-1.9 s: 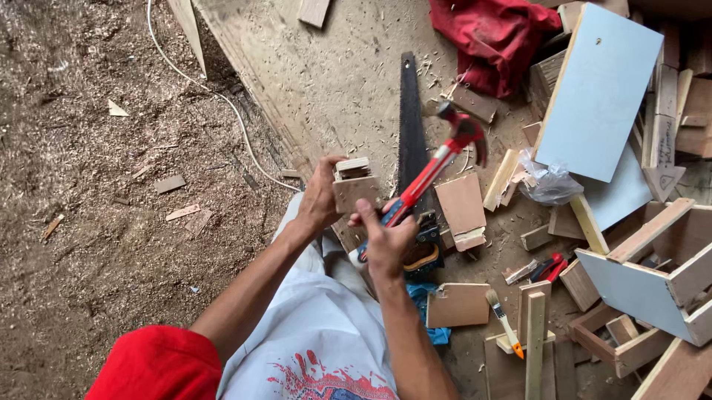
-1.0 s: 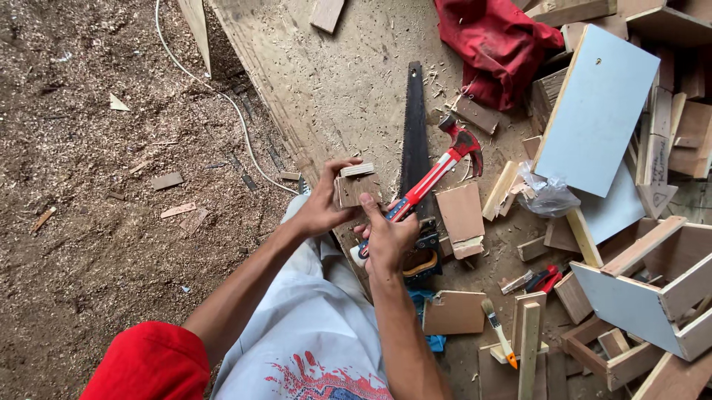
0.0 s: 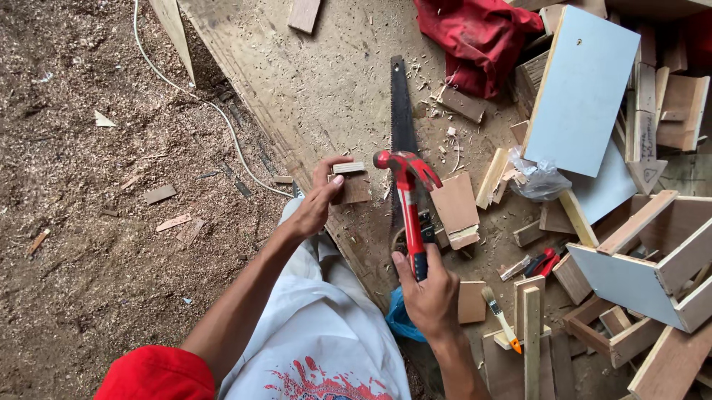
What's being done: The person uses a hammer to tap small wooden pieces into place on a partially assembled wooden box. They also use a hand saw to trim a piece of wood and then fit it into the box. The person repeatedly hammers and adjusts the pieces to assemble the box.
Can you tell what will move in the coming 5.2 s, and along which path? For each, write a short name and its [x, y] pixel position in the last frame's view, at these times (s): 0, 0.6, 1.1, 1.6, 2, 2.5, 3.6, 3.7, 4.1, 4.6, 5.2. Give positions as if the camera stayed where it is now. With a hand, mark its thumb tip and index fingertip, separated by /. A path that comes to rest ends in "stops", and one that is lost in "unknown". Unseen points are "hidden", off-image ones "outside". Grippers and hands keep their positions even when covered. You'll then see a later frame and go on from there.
red claw hammer: [409, 209] [394, 164] [411, 166] [418, 223] [404, 218] [396, 223] [370, 222] [378, 215] [393, 217] [419, 217] [419, 207]
small narrow wooden box: [349, 181] [346, 180] [349, 180] [351, 178] [342, 172] [348, 176] [315, 162] [317, 157] [350, 192] [361, 192] [372, 197]
small square plywood piece: [354, 189] [350, 188] [354, 187] [354, 186] [347, 179] [353, 184] hidden hidden [358, 194] [367, 191] [377, 196]
left hand: [340, 180]/[349, 160] [336, 175]/[341, 144] [339, 176]/[349, 162] [341, 177]/[351, 160] [334, 172]/[335, 156] [336, 172]/[340, 156] [320, 160]/[322, 146] [314, 160]/[313, 145] [352, 196]/[340, 161] [368, 201]/[357, 166] [377, 216]/[369, 175]
right hand: [396, 250]/[411, 251] [359, 198]/[370, 191] [377, 208]/[382, 205] [410, 259]/[418, 256] [400, 259]/[411, 253] [396, 259]/[406, 256] [383, 258]/[398, 254] [382, 257]/[394, 256] [392, 250]/[401, 259] [413, 253]/[415, 255] [388, 240]/[404, 230]

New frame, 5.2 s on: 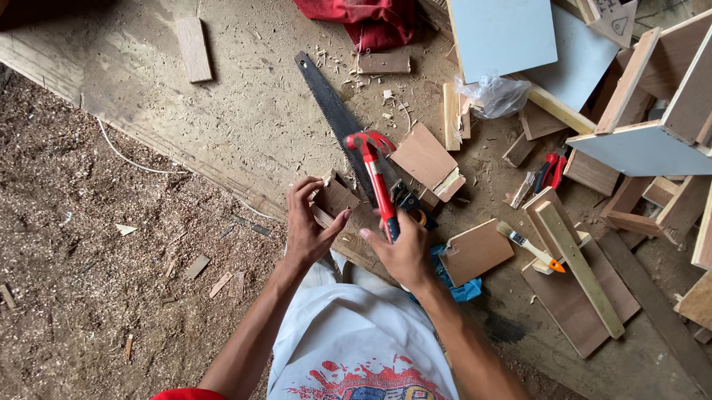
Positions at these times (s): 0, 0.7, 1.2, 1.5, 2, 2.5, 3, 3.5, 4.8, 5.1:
red claw hammer: [379, 187] [356, 175] [370, 167] [380, 169] [371, 179] [397, 240] [381, 252] [397, 232] [379, 220] [373, 217]
left hand: [347, 214]/[319, 182] [340, 205]/[319, 169] [334, 189]/[334, 164] [332, 186]/[330, 165] [327, 185]/[333, 170] [326, 194]/[335, 171] [326, 192]/[331, 168] [334, 194]/[321, 165] [353, 205]/[333, 177] [354, 205]/[333, 178]
right hand: [363, 232]/[377, 215] [346, 213]/[364, 210] [347, 203]/[365, 201] [349, 206]/[371, 201] [356, 205]/[365, 217] [405, 265]/[413, 260] [402, 280]/[409, 273] [401, 258]/[408, 257] [390, 249]/[401, 242] [387, 243]/[399, 236]

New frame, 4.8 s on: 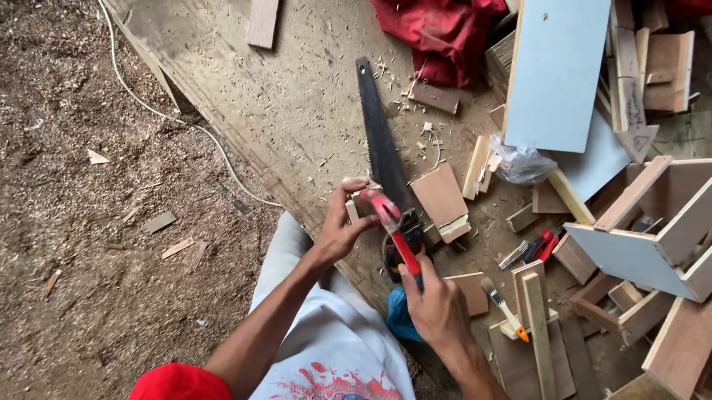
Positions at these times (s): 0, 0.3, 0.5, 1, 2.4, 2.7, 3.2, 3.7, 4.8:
red claw hammer: [400, 242] [397, 238] [409, 234] [436, 251] [430, 255] [411, 239] [403, 239] [439, 229] [394, 252]
small narrow wooden box: [359, 203] [361, 203] [361, 206] [367, 206] [363, 203] [366, 208] [365, 207] [364, 203] [344, 240]
small square plywood piece: [365, 203] [366, 204] [369, 206] [375, 206] [369, 203] [372, 207] [370, 206] [371, 204] [349, 183]
left hand: [376, 220]/[364, 187] [376, 220]/[364, 188] [375, 223]/[363, 192] [376, 222]/[364, 192] [364, 203]/[358, 190] [379, 220]/[367, 187] [376, 218]/[367, 187] [373, 220]/[362, 191] [317, 193]/[339, 168]
right hand: [404, 273]/[414, 269] [406, 268]/[416, 263] [412, 265]/[419, 258] [426, 275]/[434, 258] [422, 294]/[427, 293] [413, 271]/[423, 274] [408, 270]/[417, 259] [433, 261]/[434, 277] [390, 272]/[396, 275]

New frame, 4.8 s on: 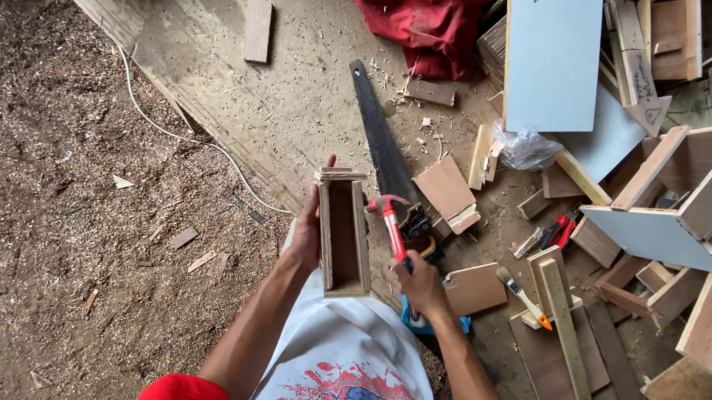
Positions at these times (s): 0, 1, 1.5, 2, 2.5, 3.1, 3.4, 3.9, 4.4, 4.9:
red claw hammer: [397, 242] [403, 209] [403, 209] [403, 209] [403, 209] [398, 240] [424, 234] [393, 237] [419, 221] [384, 188]
small narrow wooden box: [343, 232] [381, 286] [382, 306] [387, 312] [383, 268] [335, 193] [346, 198] [345, 194] [344, 190] [347, 197]
small square plywood piece: [343, 176] [414, 235] [421, 270] [422, 282] [410, 243] [341, 189] [352, 194] [352, 191] [349, 186] [352, 194]
left hand: [311, 187]/[332, 163] [389, 243]/[397, 200] [397, 267]/[405, 219] [403, 282]/[406, 226] [395, 255]/[390, 195] [353, 209]/[333, 166] [357, 217]/[343, 175] [357, 210]/[341, 172] stops
right hand: [395, 263]/[402, 266] [410, 252]/[409, 228] [430, 286]/[423, 259] [430, 296]/[421, 271] [417, 284]/[437, 227] [395, 251]/[404, 242] [411, 263]/[416, 249] [401, 261]/[405, 250] [405, 250]/[412, 245] [358, 203]/[373, 192]

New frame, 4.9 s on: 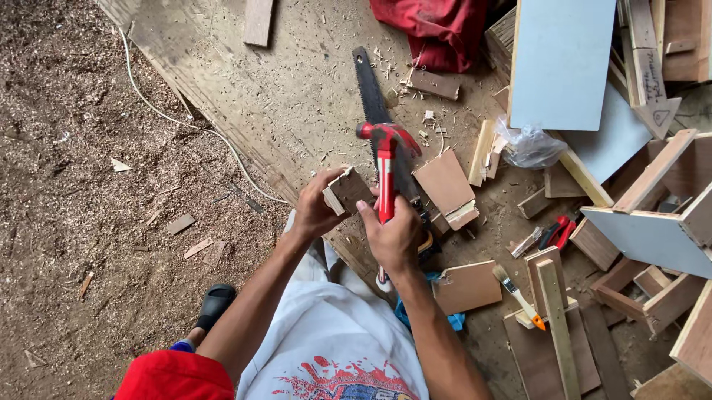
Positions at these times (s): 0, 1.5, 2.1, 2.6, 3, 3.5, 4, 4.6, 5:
red claw hammer: [386, 189] [401, 226] [370, 221] [377, 219] [385, 217] [388, 226] [380, 235] [424, 237] [400, 223]
small narrow wooden box: [347, 194] [350, 193] [349, 196] [347, 195] [347, 191] [346, 195] [342, 193] [332, 200] [323, 221]
small square plywood piece: [353, 191] [355, 188] [354, 193] [353, 192] [353, 188] [351, 191] [363, 196] [372, 203] [372, 203]
left hand: [358, 208]/[345, 170] [360, 205]/[346, 170] [359, 209]/[346, 172] [359, 211]/[348, 172] [362, 204]/[345, 169] [358, 201]/[343, 172] [357, 199]/[341, 166] [324, 187]/[327, 163] [281, 175]/[327, 172]
right hand: [358, 203]/[375, 191] [397, 243]/[406, 235] [373, 238]/[385, 241] [380, 235]/[392, 238] [397, 238]/[404, 227] [400, 247]/[403, 239] [396, 256]/[400, 244] [422, 243]/[426, 247] [393, 221]/[407, 208]

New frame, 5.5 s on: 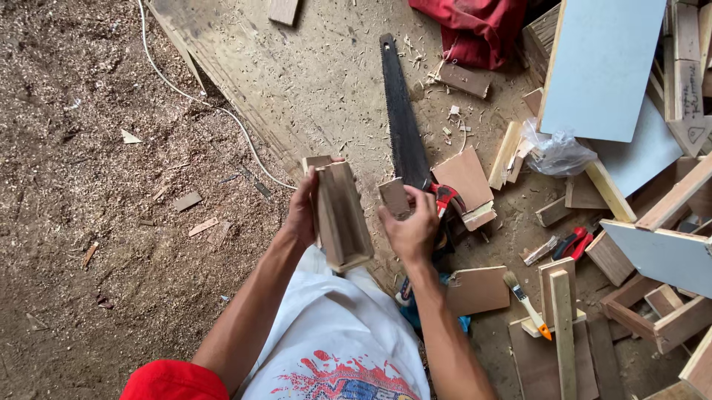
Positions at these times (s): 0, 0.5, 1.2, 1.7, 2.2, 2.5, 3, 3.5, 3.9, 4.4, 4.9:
small narrow wooden box: [339, 213] [363, 183] [372, 193] [363, 197] [359, 197] [357, 198] [362, 197] [365, 200] [368, 201] [386, 241] [390, 239]
small square plywood piece: [394, 198] [446, 226] [446, 238] [397, 193] [379, 194] [382, 197] [389, 194] [378, 199] [426, 196] [413, 195] [413, 195]
left hand: [312, 169]/[338, 161] [381, 201]/[357, 154] [383, 218]/[374, 169] [376, 220]/[371, 167] [377, 221]/[365, 164] [376, 220]/[367, 173] [378, 218]/[373, 163] [378, 228]/[369, 174] [376, 225]/[373, 177] [370, 273]/[392, 209] [386, 273]/[404, 206]
right hand: [382, 204]/[406, 186] [423, 252]/[461, 201] [432, 272]/[471, 197] [417, 203]/[405, 190] [397, 203]/[391, 197] [398, 207]/[393, 200] [403, 204]/[394, 199] [393, 207]/[392, 202] [439, 197]/[433, 193] [408, 246]/[410, 201] [407, 216]/[413, 198]

